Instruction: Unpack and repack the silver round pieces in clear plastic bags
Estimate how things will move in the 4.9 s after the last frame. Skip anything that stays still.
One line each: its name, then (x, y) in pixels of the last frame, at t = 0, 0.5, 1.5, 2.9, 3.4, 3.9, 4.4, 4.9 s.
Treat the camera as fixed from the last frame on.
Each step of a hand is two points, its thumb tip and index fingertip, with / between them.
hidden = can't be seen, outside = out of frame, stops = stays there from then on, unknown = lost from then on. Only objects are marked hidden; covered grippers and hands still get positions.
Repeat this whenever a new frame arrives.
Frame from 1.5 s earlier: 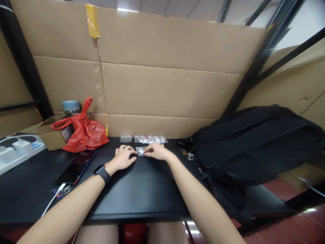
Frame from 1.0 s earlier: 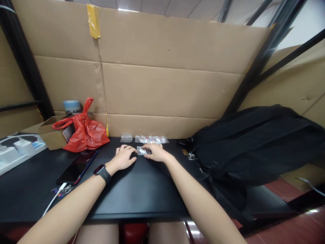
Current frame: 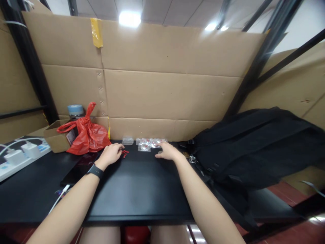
silver round piece: hidden (161, 152) (145, 147) (141, 148) (143, 149) (143, 149) (141, 160) (141, 161)
small red clip: (126, 152) (127, 153) (131, 148) (133, 148) (137, 149) (135, 150) (143, 157) (142, 158)
left hand: (122, 151)/(125, 149) (124, 153)/(127, 153) (130, 148)/(131, 150) (134, 149)/(134, 149) (135, 149)/(136, 149) (139, 155)/(139, 144) (125, 150)/(127, 149) (129, 156)/(127, 158)
right hand: (156, 156)/(154, 147) (160, 156)/(159, 151) (142, 153)/(140, 145) (135, 154)/(136, 146) (137, 149)/(138, 153) (139, 150)/(139, 153) (142, 157)/(143, 159) (161, 160)/(157, 152)

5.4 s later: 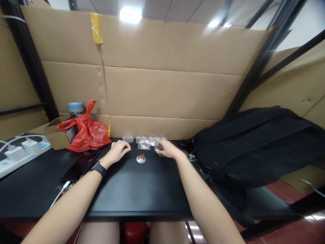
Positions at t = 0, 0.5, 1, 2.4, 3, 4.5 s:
silver round piece: (141, 159) (141, 159) (141, 159) (140, 160) (141, 151) (148, 147)
silver round piece: (158, 148) (141, 145) (142, 145) (136, 151) (139, 149) (148, 146)
small red clip: (130, 150) (133, 144) (134, 144) (134, 150) (137, 149) hidden
left hand: (130, 149)/(130, 151) (133, 145)/(135, 145) (133, 144)/(135, 145) (134, 149)/(134, 152) (137, 151)/(137, 152) (130, 149)/(130, 145)
right hand: (158, 154)/(154, 146) (137, 150)/(137, 140) (135, 149)/(137, 139) (142, 157)/(142, 158) (138, 148)/(141, 148) (144, 152)/(142, 146)

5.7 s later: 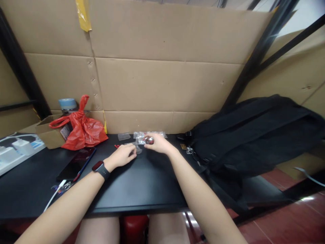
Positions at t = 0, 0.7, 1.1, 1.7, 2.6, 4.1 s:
silver round piece: (149, 141) (146, 149) (145, 150) (139, 151) (135, 145) (133, 148)
silver round piece: (149, 140) (146, 148) (145, 149) (139, 150) (135, 145) (133, 147)
left hand: (136, 154)/(136, 155) (139, 166)/(143, 158) (136, 162)/(143, 158) (135, 162)/(142, 158) (128, 156)/(134, 149) (132, 152)/(133, 147)
right hand: (145, 147)/(143, 140) (145, 160)/(143, 151) (149, 156)/(143, 152) (144, 154)/(141, 155) (137, 151)/(136, 150) (137, 150)/(134, 146)

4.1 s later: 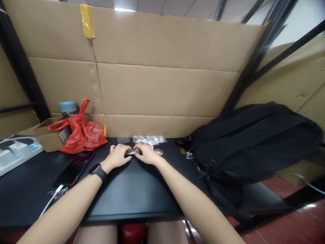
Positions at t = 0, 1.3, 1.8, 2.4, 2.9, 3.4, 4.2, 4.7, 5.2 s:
silver round piece: (132, 152) (151, 148) (159, 145) hidden hidden hidden hidden hidden hidden
silver round piece: (132, 151) (151, 148) (159, 144) hidden hidden hidden hidden hidden hidden
silver round piece: (158, 152) (158, 152) (158, 152) (156, 153) (156, 153) (146, 145) (137, 145) stops
small clear plastic bag: (132, 152) (151, 148) (160, 145) hidden hidden hidden (159, 145) stops
small red clip: hidden hidden hidden (121, 152) (131, 150) (131, 149) (131, 145) (131, 144) (133, 146)
left hand: (131, 156)/(132, 151) (134, 156)/(135, 152) (118, 149)/(122, 146) (119, 152)/(119, 153) (131, 152)/(130, 151) (131, 150)/(131, 150) (129, 145)/(130, 145) (130, 145)/(130, 146) (131, 145)/(133, 144)
right hand: (136, 154)/(133, 150) (155, 150)/(153, 143) (165, 146)/(166, 141) (156, 157)/(156, 151) (156, 159)/(153, 150) (145, 152)/(141, 144) (132, 149)/(134, 144) (133, 146)/(132, 146) (134, 148)/(134, 150)

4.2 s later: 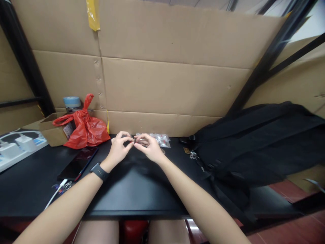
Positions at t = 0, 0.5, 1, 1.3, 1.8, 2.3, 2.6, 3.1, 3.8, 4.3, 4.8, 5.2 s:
silver round piece: (141, 142) (141, 142) (141, 144) (139, 151) (137, 154) stops
silver round piece: (163, 152) (163, 152) (163, 152) (161, 151) (159, 150) (155, 154) (152, 155) (151, 157) (143, 143) stops
small red clip: (134, 142) (134, 142) (137, 144) (138, 147) (139, 152) stops
small red clip: hidden hidden hidden hidden (121, 150) (127, 146) (130, 148) (133, 148) (136, 143) (136, 141) (137, 143) (137, 144)
left hand: (133, 143)/(134, 142) (133, 142)/(134, 143) (135, 143)/(137, 142) (135, 152)/(136, 149) (118, 150)/(119, 152) (126, 147)/(126, 147) (129, 149)/(128, 148) (132, 147)/(132, 149) (135, 143)/(136, 144) (134, 143)/(135, 143) (135, 143)/(135, 144) (137, 148)/(138, 143)
right hand: (135, 146)/(137, 142) (137, 143)/(136, 144) (138, 145)/(138, 147) (139, 151)/(139, 153) (159, 155)/(157, 148) (157, 160)/(153, 151) (154, 161)/(151, 153) (156, 163)/(147, 155) (139, 152)/(137, 138) (136, 149)/(139, 138) (138, 143)/(138, 145) (139, 145)/(139, 148)

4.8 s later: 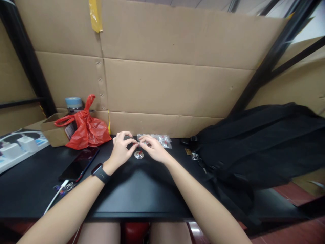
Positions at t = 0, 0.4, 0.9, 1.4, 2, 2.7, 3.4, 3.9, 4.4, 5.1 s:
silver round piece: (139, 155) (139, 155) (139, 155) (138, 156) (141, 149) (145, 145) (147, 151) (148, 152) (144, 152) (138, 147)
silver round piece: (145, 144) (144, 145) (136, 152) (134, 149) (140, 146) (146, 144) (147, 149) (148, 151) (145, 151) (138, 147)
small clear plastic bag: (128, 137) (128, 137) (128, 137) (128, 137) (128, 137) (128, 137) (137, 146) (137, 149) stops
left hand: (137, 144)/(137, 144) (139, 148)/(140, 144) (135, 148)/(136, 149) (133, 147)/(133, 149) (137, 146)/(136, 147) (128, 147)/(127, 141) (137, 159)/(139, 156) (139, 159)/(141, 159) (138, 166)/(142, 161) (137, 167)/(141, 163)
right hand: (140, 143)/(140, 146) (140, 145)/(141, 148) (141, 151)/(140, 150) (141, 154)/(141, 155) (138, 145)/(138, 142) (140, 152)/(139, 138) (145, 158)/(140, 149) (146, 160)/(144, 154) (145, 159)/(143, 153) (140, 150)/(139, 147)

